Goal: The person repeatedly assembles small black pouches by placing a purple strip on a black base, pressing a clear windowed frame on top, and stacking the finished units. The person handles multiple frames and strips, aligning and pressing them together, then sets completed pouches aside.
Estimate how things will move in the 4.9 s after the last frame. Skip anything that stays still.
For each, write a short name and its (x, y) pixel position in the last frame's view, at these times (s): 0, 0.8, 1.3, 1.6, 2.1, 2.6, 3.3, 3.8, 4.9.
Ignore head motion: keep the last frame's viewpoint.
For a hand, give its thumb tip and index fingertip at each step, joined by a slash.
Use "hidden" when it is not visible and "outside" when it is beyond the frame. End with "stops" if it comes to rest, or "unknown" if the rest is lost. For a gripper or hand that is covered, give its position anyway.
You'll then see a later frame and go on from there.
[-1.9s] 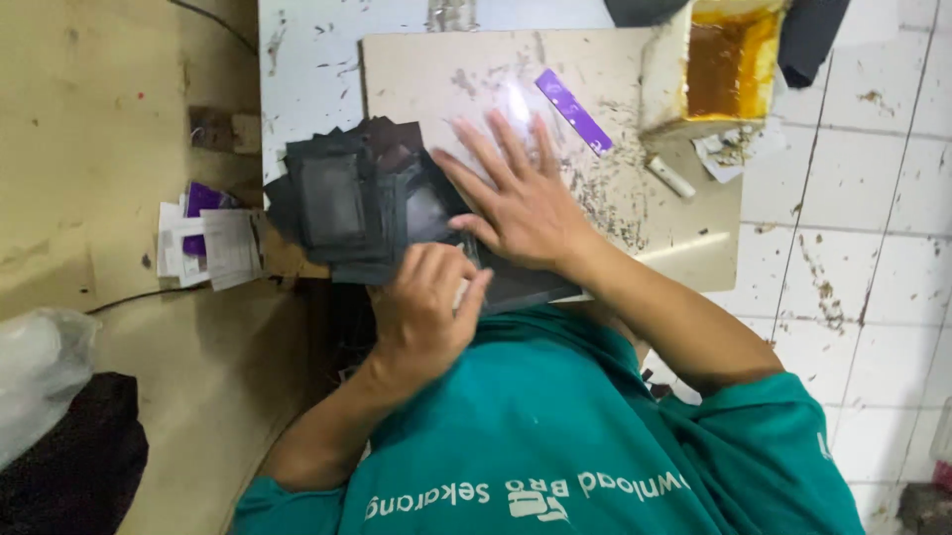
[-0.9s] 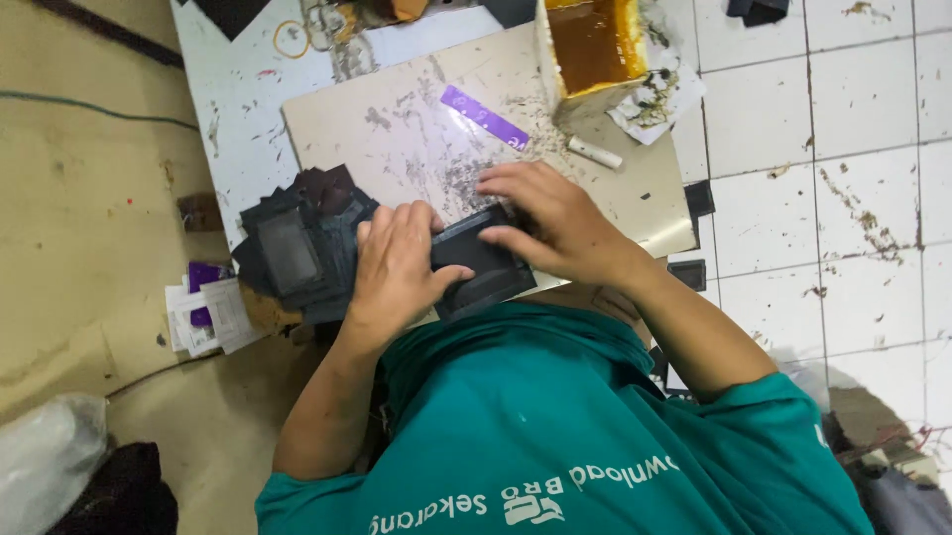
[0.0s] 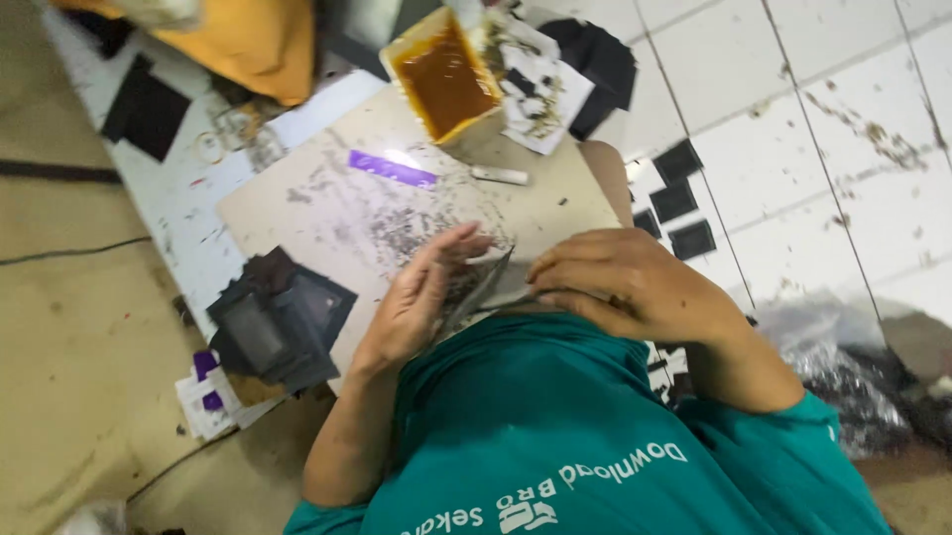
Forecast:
black rectangular pouch: (515, 299) (507, 261) (708, 185) (792, 206) (714, 167) (637, 125) hidden hidden hidden
dark frame with clear window: (476, 291) (339, 262) (312, 240) stops
purple patterned strip: (393, 169) (393, 169) (393, 169) (393, 169) (393, 169) (393, 169) (376, 183) (442, 228) (465, 223)
black T-shaped base piece: (147, 111) (147, 111) (147, 111) (147, 111) (147, 111) (147, 111) (146, 109) (183, 88) (434, 294)
left hand: (444, 266)/(475, 228) (307, 276)/(304, 274) (418, 268)/(408, 247) (460, 275)/(476, 246) (476, 269)/(476, 248) (476, 274)/(475, 275) (146, 157)/(136, 155) (122, 113)/(111, 109) (373, 297)/(360, 280)
right hand: (549, 302)/(529, 290) (531, 259)/(537, 263) (736, 202)/(757, 192) (794, 224)/(825, 217) (720, 179)/(737, 174) (652, 178)/(661, 163) (410, 204)/(388, 184) (465, 236)/(459, 218) (494, 231)/(488, 220)

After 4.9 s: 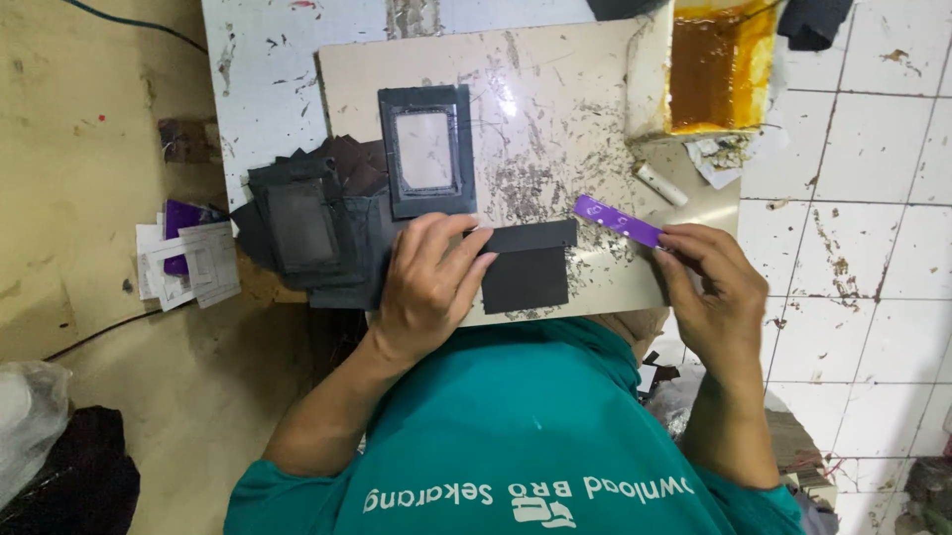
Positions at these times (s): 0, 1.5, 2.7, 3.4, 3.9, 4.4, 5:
purple patterned strip: (619, 221) (513, 233) (516, 235) (517, 235) (508, 235) (508, 240) (525, 238)
black T-shaped base piece: (525, 269) (515, 263) (518, 266) (518, 266) (491, 280) (501, 284) (514, 283)
left hand: (491, 255)/(489, 231) (466, 264)/(472, 249) (466, 263)/(478, 247) (466, 263)/(475, 247) (463, 273)/(467, 256) (328, 237)/(280, 220) (298, 222)/(244, 222)
right hand: (657, 248)/(659, 234) (553, 233)/(550, 221) (568, 230)/(566, 218) (571, 235)/(562, 229) (508, 259)/(484, 243) (516, 266)/(500, 248) (541, 277)/(538, 263)

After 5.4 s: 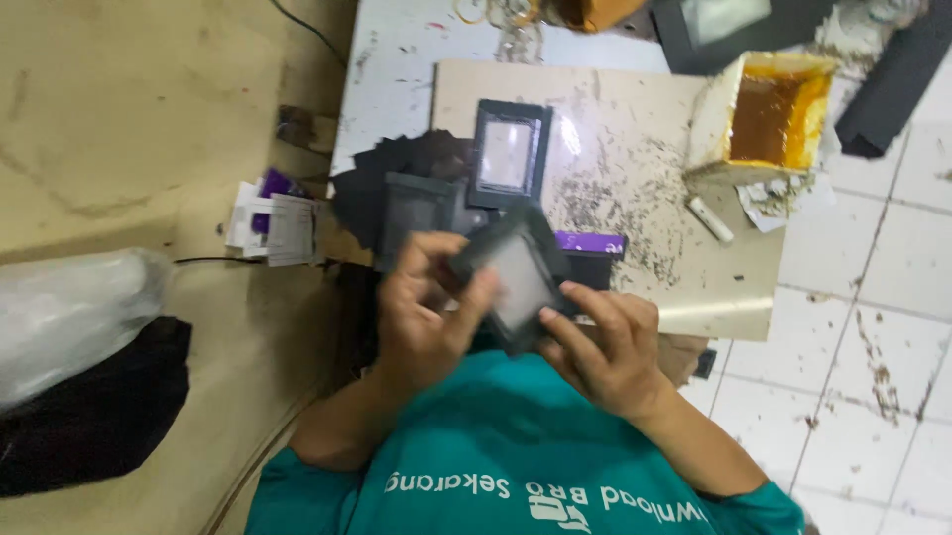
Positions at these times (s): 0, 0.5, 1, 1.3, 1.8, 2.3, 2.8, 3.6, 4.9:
black T-shaped base piece: (591, 269) (591, 269) (591, 269) (578, 247) hidden hidden hidden hidden (570, 250)
dark frame with clear window: (516, 279) (582, 335) (571, 304) (571, 296) (571, 290) (571, 290) (570, 288) (566, 291) (567, 296)
left hand: (498, 286)/(476, 266) (540, 315)/(531, 316) (527, 282)/(519, 253) (527, 276)/(533, 238) (525, 272)/(535, 235) (525, 269)/(533, 236) (526, 264)/(532, 232) (521, 271)/(529, 238) (520, 276)/(531, 239)
right hand: (544, 335)/(544, 315) (616, 346)/(623, 332) (629, 295)/(643, 263) (625, 276)/(630, 241) (623, 269)/(619, 231) (620, 276)/(616, 246) stops

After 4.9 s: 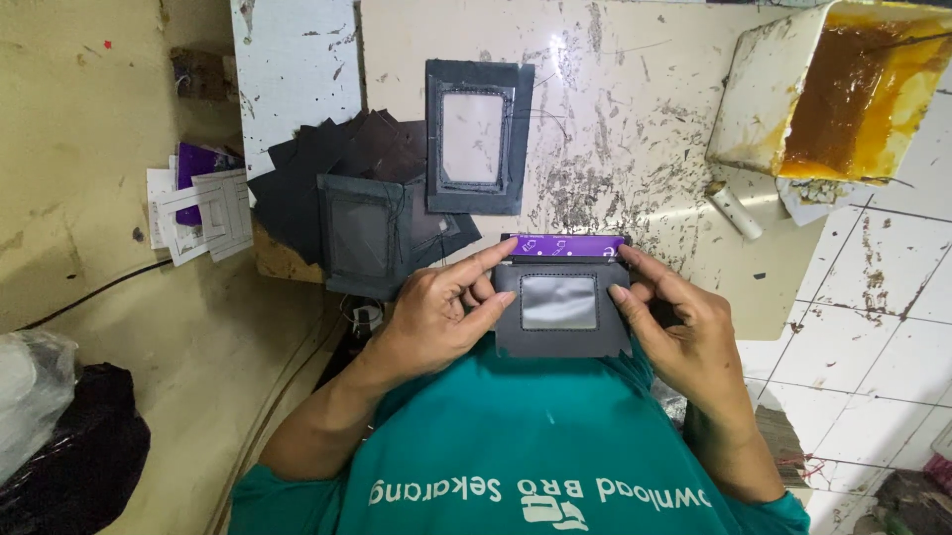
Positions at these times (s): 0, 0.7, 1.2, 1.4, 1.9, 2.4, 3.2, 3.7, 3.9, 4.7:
purple patterned strip: (567, 247) (575, 241) (585, 240) (584, 240) (570, 245) (570, 244) (599, 240) (593, 242) (576, 246) (569, 248)

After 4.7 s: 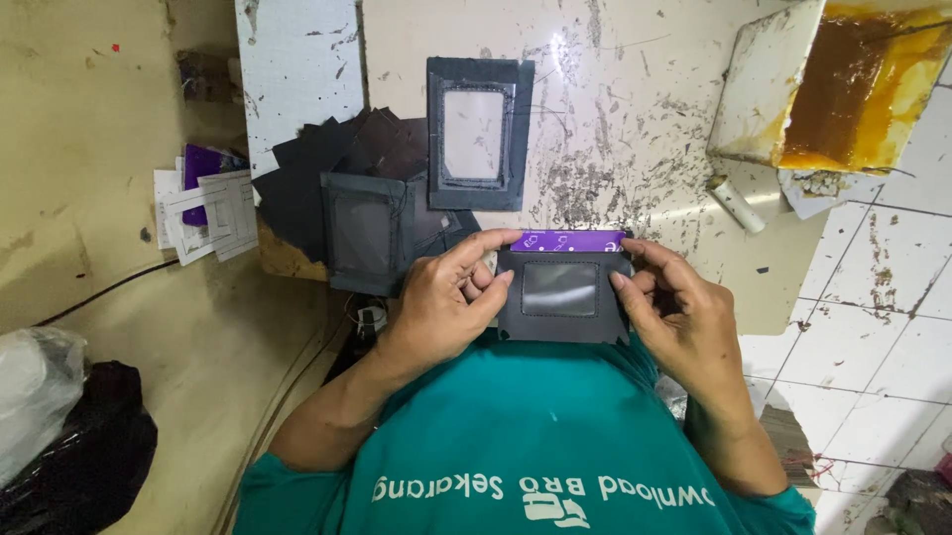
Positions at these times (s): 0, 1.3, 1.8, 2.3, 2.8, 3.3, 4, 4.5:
purple patterned strip: (567, 241) (587, 255) (577, 303) (577, 303) (577, 303) (563, 264) (642, 157) (642, 157)
dark frame with clear window: (561, 291) (560, 288) (558, 288) (563, 298) (555, 315) (559, 296) (574, 286) (587, 307)
left hand: (505, 277)/(516, 238) (505, 276)/(517, 240) (502, 299)/(525, 267) (470, 295)/(458, 305) (577, 372)/(578, 350) (585, 356)/(587, 325) (579, 249)/(585, 221) (587, 383)/(609, 385)
right hand: (622, 279)/(628, 246) (623, 268)/(620, 245) (632, 299)/(608, 265) (549, 184)/(568, 145) (428, 242)/(419, 167) (598, 251)/(608, 236) (672, 258)/(668, 253) (681, 256)/(680, 249)

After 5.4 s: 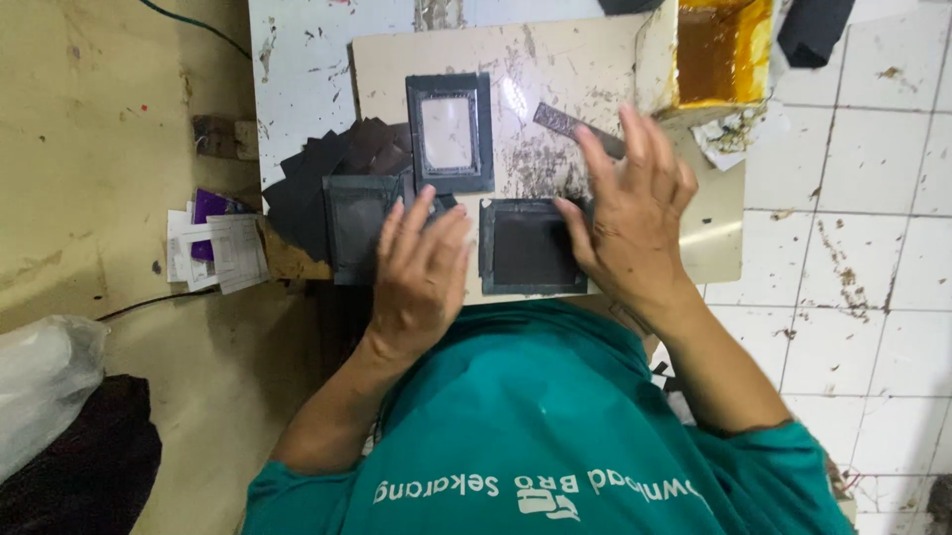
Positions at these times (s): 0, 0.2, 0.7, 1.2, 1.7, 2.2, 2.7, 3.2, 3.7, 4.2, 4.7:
black T-shaped base piece: (533, 247) (527, 249) (509, 255) (532, 254) hidden hidden hidden hidden hidden hidden hidden
dark frame with clear window: (535, 247) (534, 252) (523, 251) (533, 254) (575, 224) (531, 231) (539, 219) (541, 225) (721, 232) (837, 288) (746, 319)
left hand: (466, 246)/(470, 222) (412, 229)/(403, 220) (428, 254)/(415, 228) (516, 246)/(475, 187) (490, 244)/(488, 213) outside outside (502, 257)/(492, 235) (558, 249)/(560, 226) (585, 248)/(591, 227) (590, 251)/(593, 236)
right hand: (556, 194)/(581, 129) (417, 209)/(450, 134) (505, 215)/(521, 112) (541, 206)/(547, 126) (600, 257)/(605, 245) (548, 245)/(556, 230) (541, 247)/(574, 195) (553, 225)/(578, 180) (774, 247)/(804, 222) (894, 317)/(918, 310) (769, 326)/(772, 321)

